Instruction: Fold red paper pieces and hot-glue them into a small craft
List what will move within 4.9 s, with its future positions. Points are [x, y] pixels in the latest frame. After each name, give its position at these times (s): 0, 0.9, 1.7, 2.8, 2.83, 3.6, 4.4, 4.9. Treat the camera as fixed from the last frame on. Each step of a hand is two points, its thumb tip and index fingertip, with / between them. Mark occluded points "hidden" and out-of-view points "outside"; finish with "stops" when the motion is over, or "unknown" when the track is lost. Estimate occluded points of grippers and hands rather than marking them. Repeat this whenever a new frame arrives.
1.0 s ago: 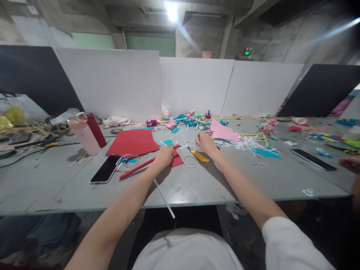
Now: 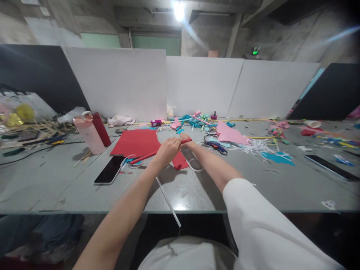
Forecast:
rolled red paper tube: [156, 152] [155, 155] [154, 159] [152, 165] [152, 165] [154, 164] [156, 164] [157, 160]
thin white tape strip: hidden [207, 139] [203, 140] [197, 144] [197, 144] [193, 147] [191, 171] [188, 158]
left hand: [184, 145]/[184, 140] [181, 148]/[180, 148] [181, 148]/[180, 148] [179, 150]/[177, 151] [179, 151]/[177, 151] [181, 152]/[180, 152] [183, 155]/[181, 156] [185, 152]/[184, 153]
right hand: [178, 138]/[180, 140] [228, 129]/[223, 133] [225, 132]/[220, 135] [218, 141]/[212, 142] [218, 142]/[211, 143] [202, 145]/[200, 148] [188, 167]/[192, 168] [189, 170]/[189, 167]

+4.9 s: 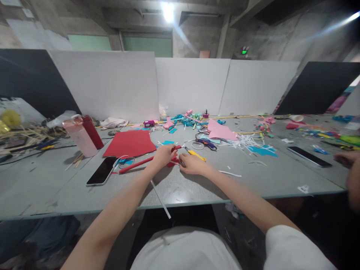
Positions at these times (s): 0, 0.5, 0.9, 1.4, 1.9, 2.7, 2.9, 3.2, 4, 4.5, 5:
thin white tape strip: [179, 155] [180, 149] [181, 148] [180, 148] [180, 147] [181, 148] [181, 148] [181, 148] [181, 146] [181, 147] [184, 145]
right hand: [181, 167]/[181, 164] [180, 160]/[183, 162] [183, 151]/[185, 158] [184, 157]/[182, 154] [183, 152]/[183, 153] [185, 151]/[183, 152] [185, 152]/[183, 152] [186, 152]/[183, 150] stops

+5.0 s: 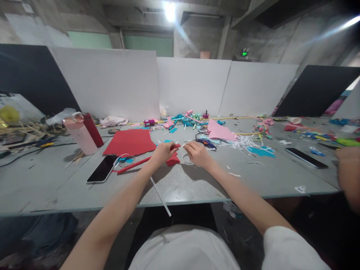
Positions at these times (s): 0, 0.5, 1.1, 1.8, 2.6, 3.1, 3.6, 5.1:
right hand: [188, 151]/[181, 149] [186, 151]/[182, 150] [189, 148]/[188, 150] [188, 148]/[187, 148] [199, 143]/[197, 139] [196, 142]/[198, 145] [192, 145]/[194, 146] [191, 146]/[194, 153]

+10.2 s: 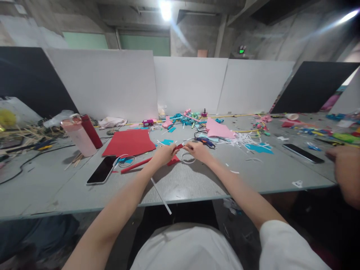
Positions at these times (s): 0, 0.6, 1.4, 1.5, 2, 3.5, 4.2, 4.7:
left hand: [177, 150]/[175, 149] [177, 149]/[175, 149] [176, 149]/[175, 148] [175, 148]/[173, 147] [174, 145]/[171, 149] [170, 143]/[167, 146] [168, 145]/[167, 142] [169, 145]/[169, 142]
right hand: [184, 147]/[185, 148] [187, 145]/[187, 146] [192, 142]/[192, 143] [194, 140]/[195, 142] [197, 139]/[197, 142] [199, 139]/[199, 144] [190, 145]/[190, 149] [188, 147]/[190, 152]

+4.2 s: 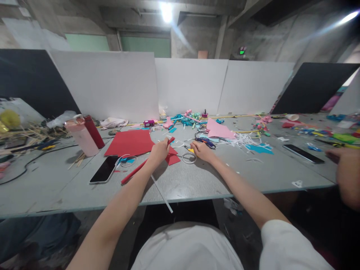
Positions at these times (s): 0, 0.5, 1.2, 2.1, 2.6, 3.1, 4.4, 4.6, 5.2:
rolled red paper tube: [148, 160] [149, 159] [154, 159] [155, 157] [154, 157] [153, 158] [153, 158] [153, 158] [146, 160]
thin white tape strip: [187, 143] [186, 145] [181, 141] [178, 136] [177, 136] [182, 142] [183, 143] [184, 143] [189, 141]
left hand: [169, 145]/[169, 142] [170, 145]/[171, 142] [176, 149]/[177, 144] [178, 146]/[179, 141] [177, 145]/[178, 141] [176, 146]/[179, 139] [175, 146]/[178, 141] [175, 145]/[176, 137] [165, 142]/[166, 139]
right hand: [191, 145]/[191, 149] [189, 147]/[191, 152] [184, 153]/[189, 158] [185, 149]/[183, 143] [185, 150]/[181, 143] [184, 151]/[179, 144] [184, 151]/[181, 148] [185, 149]/[182, 146] [196, 145]/[194, 148]

